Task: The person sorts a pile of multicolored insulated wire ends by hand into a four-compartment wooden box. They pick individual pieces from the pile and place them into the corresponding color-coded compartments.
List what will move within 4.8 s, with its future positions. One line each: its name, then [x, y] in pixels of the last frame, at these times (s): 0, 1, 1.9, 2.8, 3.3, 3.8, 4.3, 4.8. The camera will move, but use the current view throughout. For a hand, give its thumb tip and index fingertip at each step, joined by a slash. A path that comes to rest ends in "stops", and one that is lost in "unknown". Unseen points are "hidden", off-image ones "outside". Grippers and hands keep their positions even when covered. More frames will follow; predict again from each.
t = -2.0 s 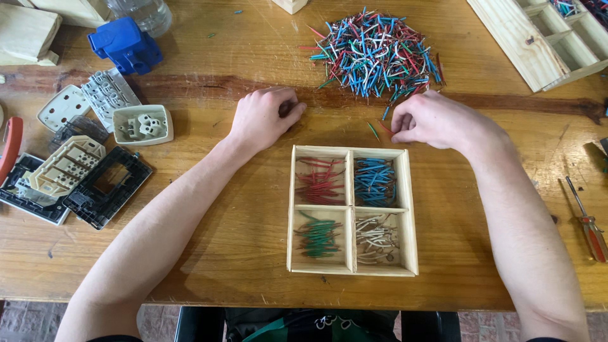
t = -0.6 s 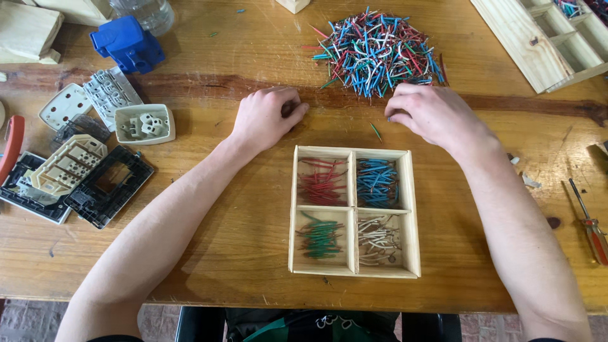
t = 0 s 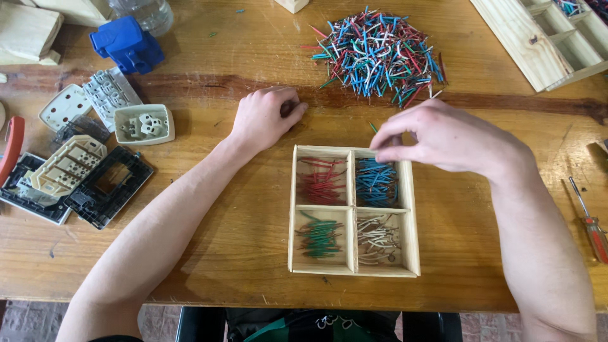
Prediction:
green wire piece: [374, 128] [327, 201] hidden hidden hidden hidden hidden hidden
red wire piece: [412, 97] [412, 97] [424, 95] [320, 160] hidden hidden hidden hidden
right hand: [377, 158]/[375, 151] [338, 200]/[334, 195] [418, 108]/[411, 103] [339, 162]/[334, 155] [394, 97]/[388, 94] [378, 106]/[373, 100] [371, 108]/[377, 108] [395, 120]/[400, 122]

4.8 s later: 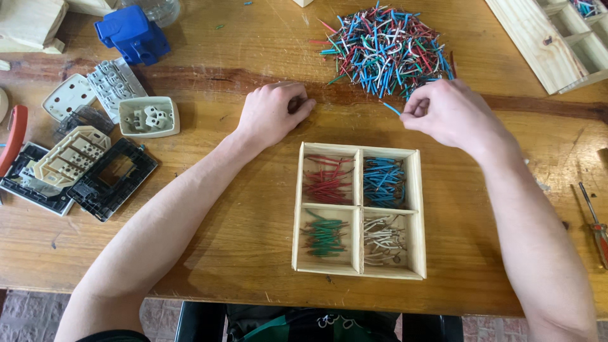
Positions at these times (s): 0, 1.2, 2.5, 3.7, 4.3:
right hand: [405, 119]/[409, 121] [421, 125]/[423, 125] [391, 107]/[387, 104] [406, 180]/[422, 178] [383, 109]/[386, 103]

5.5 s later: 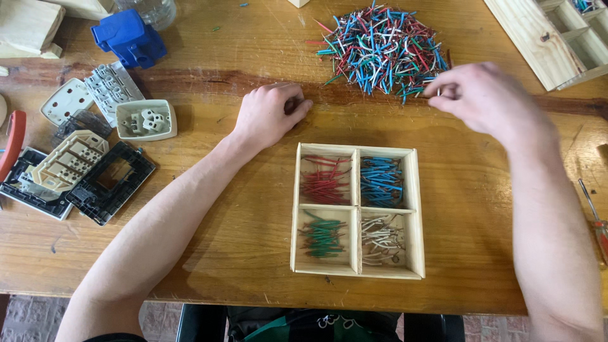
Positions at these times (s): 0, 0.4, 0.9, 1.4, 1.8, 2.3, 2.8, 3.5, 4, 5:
left hand: [309, 103]/[294, 109] [307, 103]/[293, 109] [308, 104]/[293, 110] [309, 103]/[294, 110] [309, 103]/[293, 109] [335, 87]/[326, 83] [325, 151]/[323, 160] [335, 102]/[335, 104] [331, 101]/[327, 93] [391, 177]/[390, 177]
right hand: [435, 102]/[431, 95] [409, 99]/[409, 91] [422, 94]/[424, 89] [340, 202]/[336, 196] [365, 155]/[361, 149] [413, 118]/[411, 124] [411, 123]/[408, 123] [410, 125]/[406, 128] stops

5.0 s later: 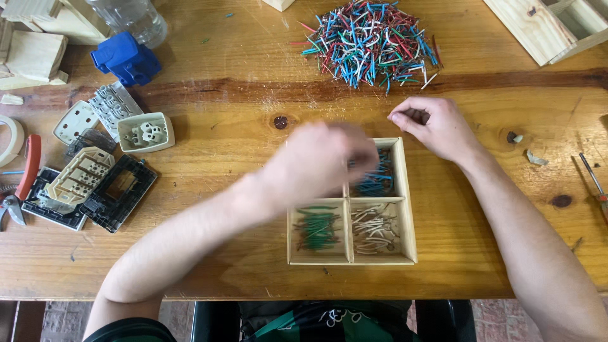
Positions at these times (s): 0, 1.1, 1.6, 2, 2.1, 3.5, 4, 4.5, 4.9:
blue wire piece: hidden hidden [326, 86] [350, 125] hidden hidden hidden hidden hidden
green wire piece: hidden hidden hidden hidden [318, 86] [308, 83] [326, 207] hidden hidden
left hand: [371, 165]/[371, 165] [334, 107]/[330, 84] [321, 99]/[315, 96] [349, 126]/[347, 121] [377, 170]/[375, 165] [295, 94]/[295, 94] [314, 200]/[316, 198] [310, 85]/[325, 81] [321, 108]/[315, 101]

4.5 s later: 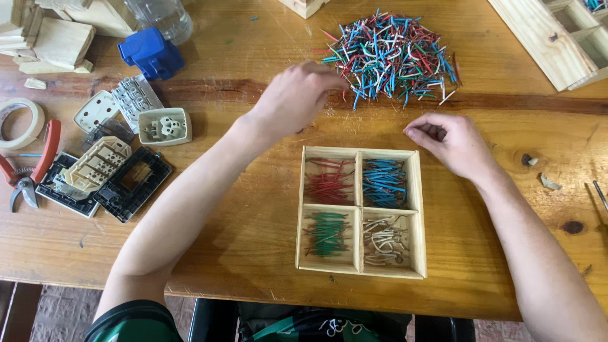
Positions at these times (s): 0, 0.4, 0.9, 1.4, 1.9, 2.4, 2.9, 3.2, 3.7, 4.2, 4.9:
red wire piece: hidden [341, 88] [338, 94] [318, 115] [329, 164] hidden hidden hidden hidden hidden hidden
curved red wire piece: hidden hidden hidden [336, 90] [336, 90] hidden hidden hidden [346, 140] [342, 136] [327, 164]
left hand: [330, 93]/[345, 90] [337, 116]/[332, 108] [322, 97]/[324, 98] [302, 107]/[300, 108] [307, 163]/[307, 168] [328, 105]/[328, 106] [327, 105]/[320, 102] [308, 103]/[326, 78] [329, 147]/[344, 137] [331, 124]/[349, 119] [331, 150]/[330, 152]

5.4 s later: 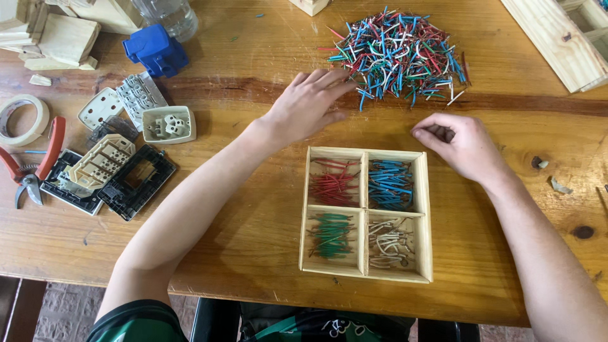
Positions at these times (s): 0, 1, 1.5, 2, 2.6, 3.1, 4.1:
left hand: [347, 117]/[356, 85] [347, 99]/[345, 83] [324, 117]/[333, 108] [317, 162]/[331, 165] [342, 103]/[335, 97] [321, 95]/[326, 90] [333, 101]/[338, 91]

